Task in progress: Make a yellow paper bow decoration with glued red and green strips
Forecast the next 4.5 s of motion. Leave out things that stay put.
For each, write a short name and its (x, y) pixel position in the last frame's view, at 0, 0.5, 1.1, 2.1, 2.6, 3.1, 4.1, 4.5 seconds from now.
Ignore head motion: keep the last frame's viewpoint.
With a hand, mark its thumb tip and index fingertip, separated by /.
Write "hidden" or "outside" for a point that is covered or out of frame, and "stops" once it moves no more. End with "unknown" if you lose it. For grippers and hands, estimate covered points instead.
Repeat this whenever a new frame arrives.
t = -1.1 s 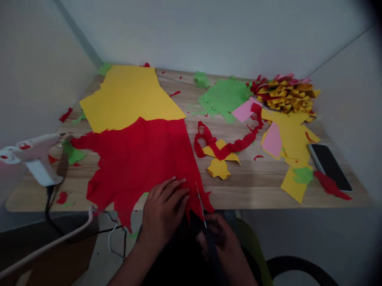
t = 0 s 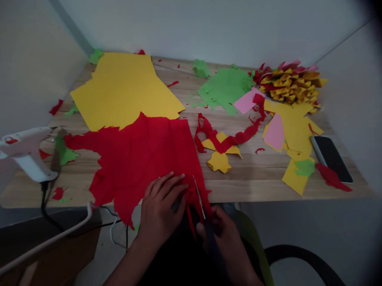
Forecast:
large red sheet: (144, 161) (148, 165) (150, 175) (148, 184) (150, 184) (148, 188) (147, 193) (147, 194)
left hand: (181, 193)/(188, 186) (182, 200)/(189, 193) (184, 203)/(190, 197) (180, 206)/(189, 199) (181, 206)/(189, 203) (180, 205)/(187, 196) stops
right hand: (194, 225)/(200, 220) (195, 221)/(198, 216) (193, 223)/(195, 207) (196, 223)/(200, 217) (193, 221)/(200, 217) (189, 223)/(198, 218) (188, 220)/(194, 216) (186, 218)/(189, 208)

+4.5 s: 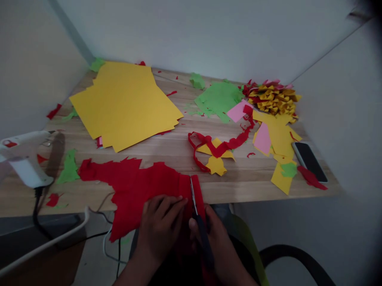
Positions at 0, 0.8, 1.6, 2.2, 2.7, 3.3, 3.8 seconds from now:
black-handled scissors: (198, 216) (191, 209) (169, 182) (150, 109) (159, 103) stops
large red sheet: (146, 199) outside (105, 131) stops
long tapered red strip: hidden (191, 197) (163, 159) (67, 47) (194, 82) (204, 114) (201, 98)
left hand: (180, 206)/(186, 201) outside (121, 115)/(113, 108) outside/(26, 41) (166, 36)/(152, 69) (175, 87)/(165, 91) (199, 96)/(195, 87)
right hand: (189, 218)/(189, 210) (188, 219)/(182, 208) (163, 205)/(159, 185) (155, 102)/(152, 99) (217, 91)/(209, 77) (242, 93)/(243, 99) (201, 90)/(200, 98)

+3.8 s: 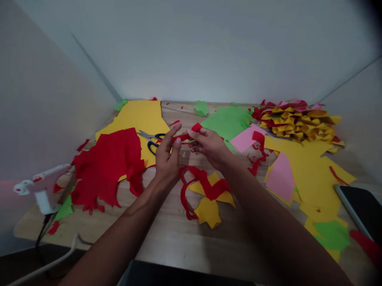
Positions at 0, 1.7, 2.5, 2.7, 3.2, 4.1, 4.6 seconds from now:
long tapered red strip: (186, 136) (205, 133) (212, 115) (212, 112) (185, 153) (186, 141) (189, 139)
right hand: (184, 129)/(187, 134) (205, 112)/(201, 116) (224, 106)/(236, 105) (219, 111)/(224, 111) (187, 143)/(186, 150) (197, 136)/(187, 138) (199, 133)/(189, 135)

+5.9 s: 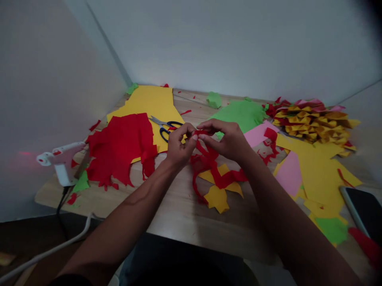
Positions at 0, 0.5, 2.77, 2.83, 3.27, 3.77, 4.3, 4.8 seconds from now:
long tapered red strip: (204, 145) (209, 150) hidden (307, 27) (214, 151) (265, 77) (229, 129) (229, 120)
left hand: (199, 136)/(194, 141) (189, 129)/(186, 135) (141, 108)/(143, 119) (142, 107)/(143, 117) (128, 98)/(136, 112) (135, 158)/(145, 163) (106, 203)/(108, 193) (68, 185)/(41, 182)

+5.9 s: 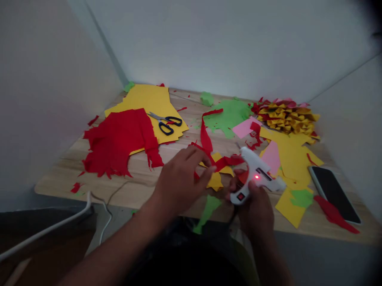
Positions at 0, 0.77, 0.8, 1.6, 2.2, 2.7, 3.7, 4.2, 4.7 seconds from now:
long tapered red strip: (204, 131) (204, 131) (204, 131) (204, 131) (204, 131) (204, 131) (204, 133) (223, 125) (225, 141)
white hot glue gun: (255, 172) (233, 165) (232, 165) (235, 161) (256, 162) (133, 140) (58, 150) stops
jagged green paper scrap: (208, 211) (226, 195) stops
left hand: (214, 168)/(211, 166) (209, 163)/(209, 159) (209, 163)/(209, 160) (211, 167)/(208, 165) (210, 155)/(209, 154) (114, 169)/(115, 154) unknown
right hand: (242, 178)/(231, 176) (229, 172)/(232, 191) (229, 171)/(232, 191) (232, 170)/(240, 193) (255, 169)/(242, 171) (116, 160)/(124, 140) (209, 145)/(215, 146) (220, 122)/(218, 128) (226, 161)/(232, 169)

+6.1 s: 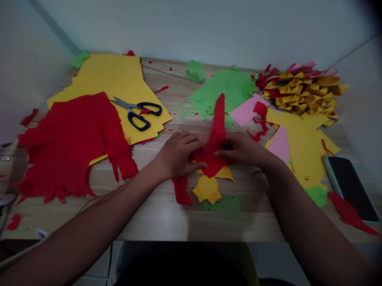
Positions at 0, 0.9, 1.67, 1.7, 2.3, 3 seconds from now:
left hand: (207, 163)/(203, 152) (205, 166)/(205, 162) (205, 163)/(204, 152) (205, 163)/(204, 152) (207, 162)/(209, 158) (204, 144)/(200, 146)
right hand: (215, 155)/(215, 152) (217, 157)/(218, 154) (220, 175)/(210, 164) (227, 173)/(217, 162) (299, 228)/(302, 205) (319, 202)/(320, 193)

